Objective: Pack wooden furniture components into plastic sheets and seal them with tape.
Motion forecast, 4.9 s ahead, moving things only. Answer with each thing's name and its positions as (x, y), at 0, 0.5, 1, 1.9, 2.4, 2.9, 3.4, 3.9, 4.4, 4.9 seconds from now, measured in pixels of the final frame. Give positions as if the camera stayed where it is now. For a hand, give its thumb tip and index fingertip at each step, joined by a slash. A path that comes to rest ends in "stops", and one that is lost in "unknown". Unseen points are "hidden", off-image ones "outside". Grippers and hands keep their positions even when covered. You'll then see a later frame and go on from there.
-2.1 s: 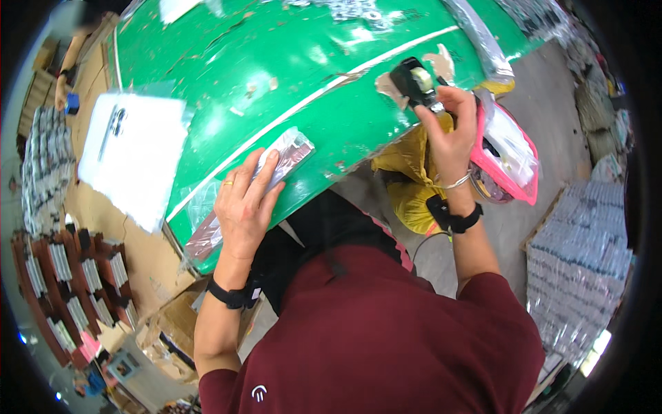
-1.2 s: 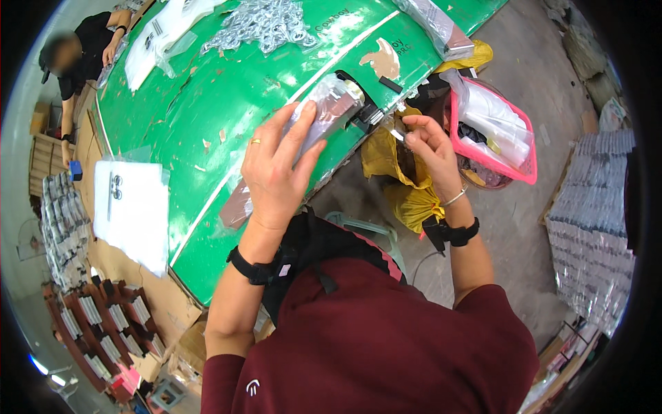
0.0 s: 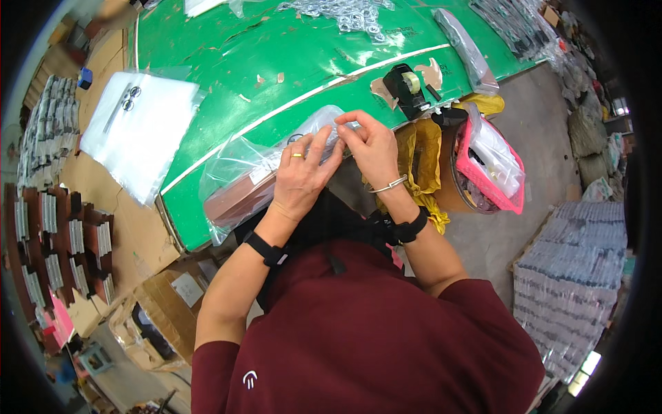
brown wooden component in clear plastic bag: (277, 174) (277, 165) (277, 154) (281, 116) (262, 110) (252, 134) (253, 138) (245, 136) (240, 146) (244, 148)
left hand: (324, 158)/(340, 139) (319, 151)/(331, 127) (313, 149)/(314, 115) (300, 141)/(319, 107) (259, 168)/(213, 120) (228, 182)/(202, 125) (246, 101)/(248, 115) (269, 136)/(251, 101) (275, 139)/(268, 127) (257, 125)/(259, 119)
right hand: (339, 128)/(342, 127) (346, 135)/(359, 107) (337, 130)/(350, 105) (339, 137)/(332, 107) (320, 101)/(315, 63) (300, 84)/(295, 88) (313, 75)/(305, 94) (320, 85)/(316, 78) (316, 119)/(315, 100) (298, 110)/(301, 112)

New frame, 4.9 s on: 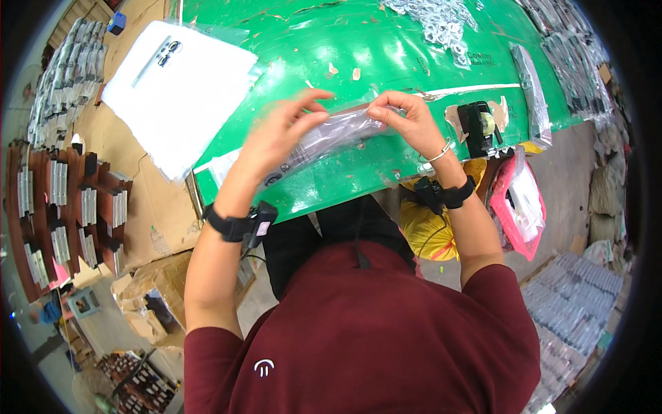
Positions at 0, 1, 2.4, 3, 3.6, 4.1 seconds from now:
brown wooden component in clear plastic bag: (302, 144) (300, 141) (292, 134) stops
left hand: (323, 123)/(324, 114) (269, 129)/(264, 132) (279, 162)/(269, 120) (285, 154)/(273, 149) stops
right hand: (370, 116)/(370, 118) (360, 96)/(370, 95) (380, 111)/(382, 110) (381, 113)/(384, 112) (360, 132)/(359, 111) (328, 131)/(338, 126)

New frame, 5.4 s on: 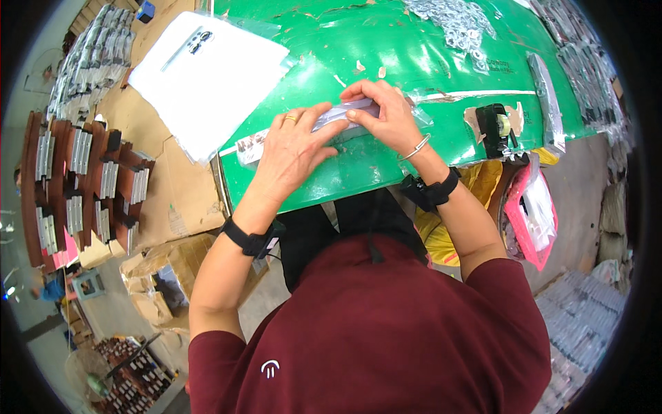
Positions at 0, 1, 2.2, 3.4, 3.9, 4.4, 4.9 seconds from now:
brown wooden component in clear plastic bag: (321, 126) (354, 122) (349, 129) (351, 127) (349, 122) (335, 131) (338, 140)
left hand: (330, 146)/(342, 117) (343, 140)/(352, 119) (353, 143)/(367, 127) (358, 142)/(365, 123) (354, 136)/(350, 114) (323, 145)/(325, 113) (340, 157)/(357, 118)
right hand: (350, 115)/(348, 100) (489, 134)/(502, 130) (448, 158)/(448, 157) (384, 133)/(395, 132) (372, 129)/(389, 128) (413, 111)/(417, 97) (409, 112)/(411, 115)

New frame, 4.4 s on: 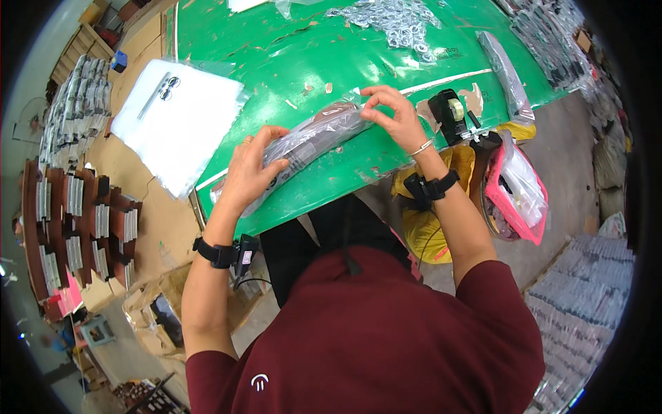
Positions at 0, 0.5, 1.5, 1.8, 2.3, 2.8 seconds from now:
brown wooden component in clear plastic bag: (293, 151) (297, 158) (295, 162) (295, 162) (295, 164) (292, 177)
left hand: (284, 165)/(281, 136) (301, 174)/(307, 134) (339, 139)/(341, 129) (339, 141)/(340, 130) (343, 142)/(345, 128) (350, 150)/(342, 113)
right hand: (363, 117)/(365, 103) (362, 119)/(365, 121) (451, 123)/(464, 114) (473, 145)/(475, 140) (442, 157)/(444, 159) (352, 130)/(356, 132)

